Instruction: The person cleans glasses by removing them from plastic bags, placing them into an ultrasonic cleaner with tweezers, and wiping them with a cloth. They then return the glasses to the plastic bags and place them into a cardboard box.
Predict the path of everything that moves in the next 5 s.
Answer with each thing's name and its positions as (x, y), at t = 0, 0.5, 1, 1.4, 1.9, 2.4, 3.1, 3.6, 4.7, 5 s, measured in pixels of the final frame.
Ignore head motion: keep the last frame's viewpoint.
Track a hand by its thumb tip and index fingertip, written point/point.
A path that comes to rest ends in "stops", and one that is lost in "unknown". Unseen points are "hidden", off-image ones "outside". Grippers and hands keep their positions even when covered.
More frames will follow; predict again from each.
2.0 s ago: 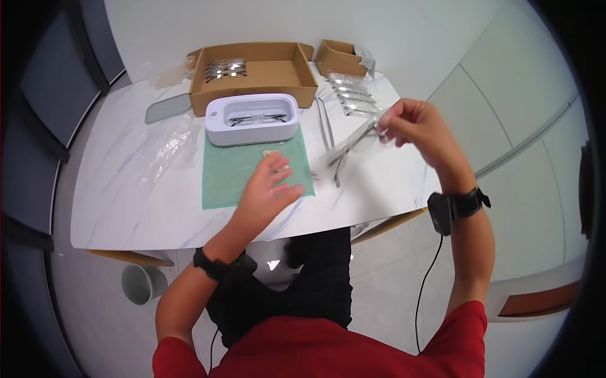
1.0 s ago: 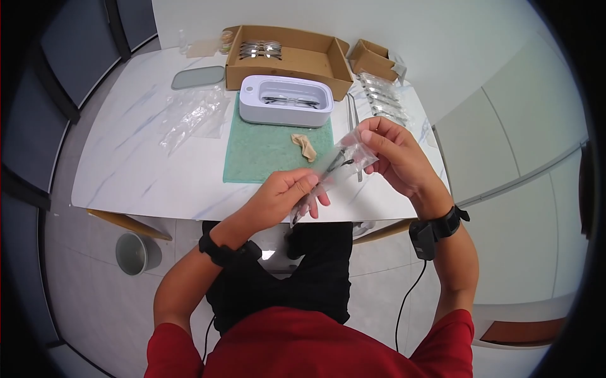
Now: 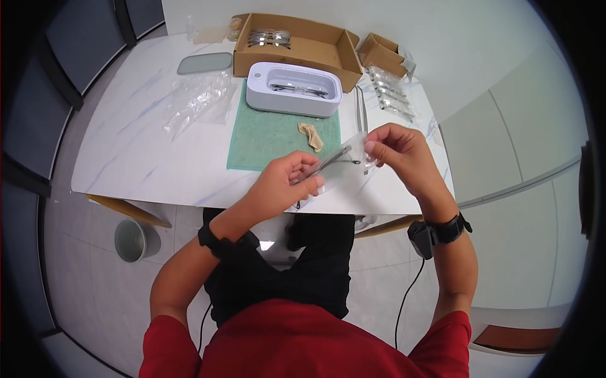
glasses in clear plastic bag: (328, 164) (335, 158) (332, 167) (331, 172) (331, 176) (336, 180) (335, 181) (333, 180) (405, 127) (403, 126)
left hand: (318, 179)/(320, 168) (313, 183)/(317, 177) (314, 187)/(315, 176) (313, 192)/(315, 179) (311, 194)/(316, 181) (317, 193)/(320, 183) (318, 194)/(321, 185) (319, 194)/(323, 183) (289, 180)/(290, 177) (290, 180)/(290, 178)
right hand: (368, 145)/(367, 145) (372, 135)/(370, 140) (377, 145)/(366, 154) (379, 156)/(369, 158) (367, 162)/(361, 156) (367, 170)/(361, 166) (367, 172)/(361, 166) (369, 172)/(363, 166) (427, 128)/(423, 130) (424, 130)/(423, 129)

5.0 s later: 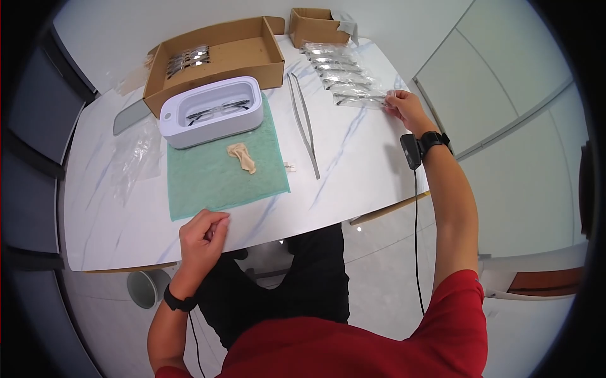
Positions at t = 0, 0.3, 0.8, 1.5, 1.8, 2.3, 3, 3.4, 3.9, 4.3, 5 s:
thin dark-framed glasses: (218, 112) (218, 112) (218, 112) (218, 112) (218, 112) (218, 112) (218, 112) (210, 94) (205, 169) (210, 172) (210, 172)
long metal tweezers: (304, 125) (304, 125) (304, 125) (304, 125) (304, 125) (321, 99) (252, 112) (241, 100) (216, 180) (210, 130) (179, 58)
small beige wiping cloth: (242, 157) (242, 157) (242, 157) (242, 157) (242, 157) (242, 157) (237, 154) (253, 165) (262, 171) stops
left hand: (225, 219)/(224, 218) (225, 220)/(225, 218) (225, 220)/(224, 219) (223, 223)/(223, 221) (221, 225)/(221, 224) (243, 212)/(234, 177) (269, 188)/(257, 180) (281, 202)/(273, 180) (244, 250)/(239, 246) (193, 249)/(186, 253) (190, 246)/(185, 249)
right hand: (386, 97)/(386, 95) (384, 97)/(385, 94) (378, 97)/(382, 94) (326, 110)/(335, 98) (298, 142)/(313, 117) (338, 123)/(338, 114) (310, 107)/(299, 97) (315, 102)/(304, 91) (301, 172)/(283, 157) (309, 129)/(281, 108) (225, 40)/(224, 39)

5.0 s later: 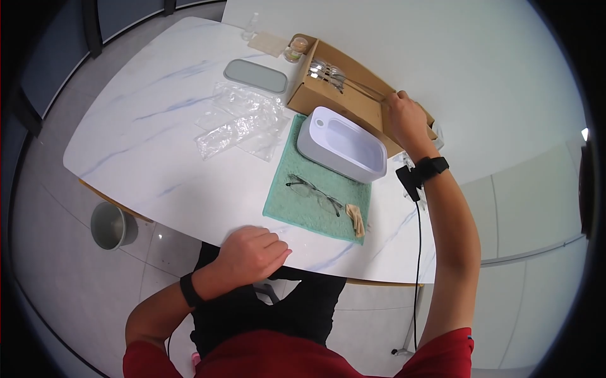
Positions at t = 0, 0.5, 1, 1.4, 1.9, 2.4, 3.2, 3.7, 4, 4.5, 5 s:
thin dark-framed glasses: (314, 193) (314, 193) (314, 193) (314, 193) (314, 193) (314, 193) (335, 207) (332, 216) (333, 205) (324, 205) (307, 211)
thin dark-framed glasses: (326, 78) (329, 79) (362, 133) (350, 146) stops
long metal tweezers: (369, 93) (374, 98) (415, 175) (397, 178) (429, 196) (395, 194) stops
small beige wiping cloth: (355, 219) (355, 219) (355, 219) (355, 219) (355, 219) (355, 219) (337, 214) (353, 211) (359, 202) (348, 207) (345, 209)
left hand: (284, 252)/(277, 252) (283, 250)/(275, 252) (285, 250)/(281, 251) (287, 250)/(282, 252) (288, 249)/(281, 250) (302, 195)/(312, 179) (321, 223)/(319, 222) (317, 232)/(316, 233) (313, 224)/(315, 227) (300, 219)/(299, 217) (283, 218)/(281, 216)
right hand: (395, 108)/(393, 105) (402, 116)/(398, 109) (441, 205)/(441, 191) (423, 204)/(422, 193) (427, 218)/(430, 212) (385, 224)/(392, 211) (340, 234)/(345, 226) (361, 228)/(365, 222) (367, 214)/(370, 207) (357, 216)/(359, 209) (339, 159)/(349, 120)

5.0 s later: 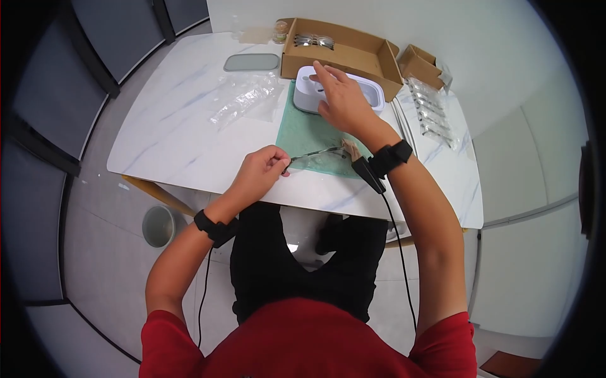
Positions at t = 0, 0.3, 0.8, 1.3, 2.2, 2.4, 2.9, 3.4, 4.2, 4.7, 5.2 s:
thin dark-framed glasses: (313, 157) (315, 155) (316, 156) (315, 157) (314, 159) (314, 160) (316, 162) (323, 155) (312, 152) (305, 147) (304, 141)
clear plastic bag: (241, 103) (241, 103) (241, 103) (241, 103) (241, 103) (241, 103) (256, 91) (261, 102) (274, 147) (276, 154) (280, 167)
left hand: (285, 162)/(286, 162) (284, 161)/(286, 162) (282, 162)/(283, 164) (282, 162)/(282, 164) (283, 164)/(286, 164) (285, 160)/(287, 159) (248, 90)/(236, 90) (249, 110)/(246, 108) (256, 143)/(256, 141) (275, 157)/(277, 142) (285, 164)/(289, 152)
right hand: (325, 100)/(318, 64) (323, 96)/(309, 66) (313, 99)/(312, 66) (314, 100)/(300, 74) (344, 158)/(340, 143) (345, 164)/(341, 153) (353, 174)/(350, 165) (360, 169)/(357, 161) (353, 163)/(348, 156) (337, 148)/(330, 142) (334, 128)/(326, 119)

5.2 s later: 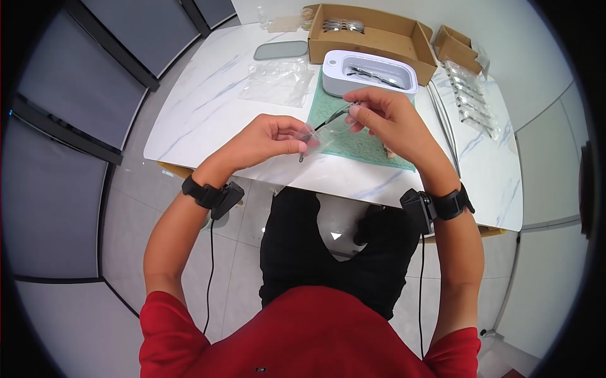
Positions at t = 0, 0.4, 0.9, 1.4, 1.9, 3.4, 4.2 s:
thin dark-framed glasses: (328, 125) (311, 141) (306, 143) (324, 137) (356, 145) (477, 138) (482, 141)
clear plastic bag: (303, 151) (302, 160) (304, 150) (323, 137) (357, 145) (477, 138) (482, 141)
left hand: (306, 148)/(312, 136) (313, 149)/(318, 135) (317, 133)/(320, 120) (322, 140)/(328, 122) (340, 171)/(341, 161) (326, 156)/(330, 151) (318, 155)/(314, 155)
right hand: (354, 110)/(347, 101) (331, 126)/(326, 113) (330, 130)/(330, 113) (335, 114)/(337, 110) (375, 129)/(379, 112) (496, 134)/(495, 136) (438, 129)/(444, 115)

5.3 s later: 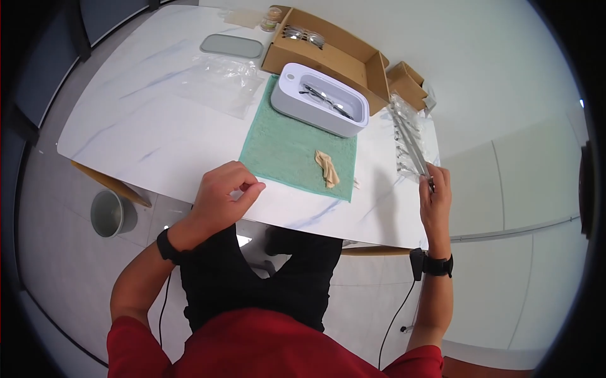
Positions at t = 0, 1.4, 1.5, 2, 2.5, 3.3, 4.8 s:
thin dark-framed glasses: (327, 101) (345, 76) (355, 72) (313, 135) stops
thin dark-framed glasses: (303, 38) (303, 38) (303, 38) (303, 38) (303, 38) (303, 38) (329, 25)
long metal tweezers: (413, 151) (397, 118) (402, 118) (363, 159) (415, 142) (336, 43) (374, 47)
right hand: (425, 178)/(428, 164) (424, 150)/(423, 136) (434, 160)/(433, 145) (398, 185)/(396, 169) (437, 177)/(440, 155) (359, 52)/(360, 51) (409, 75)/(405, 66)

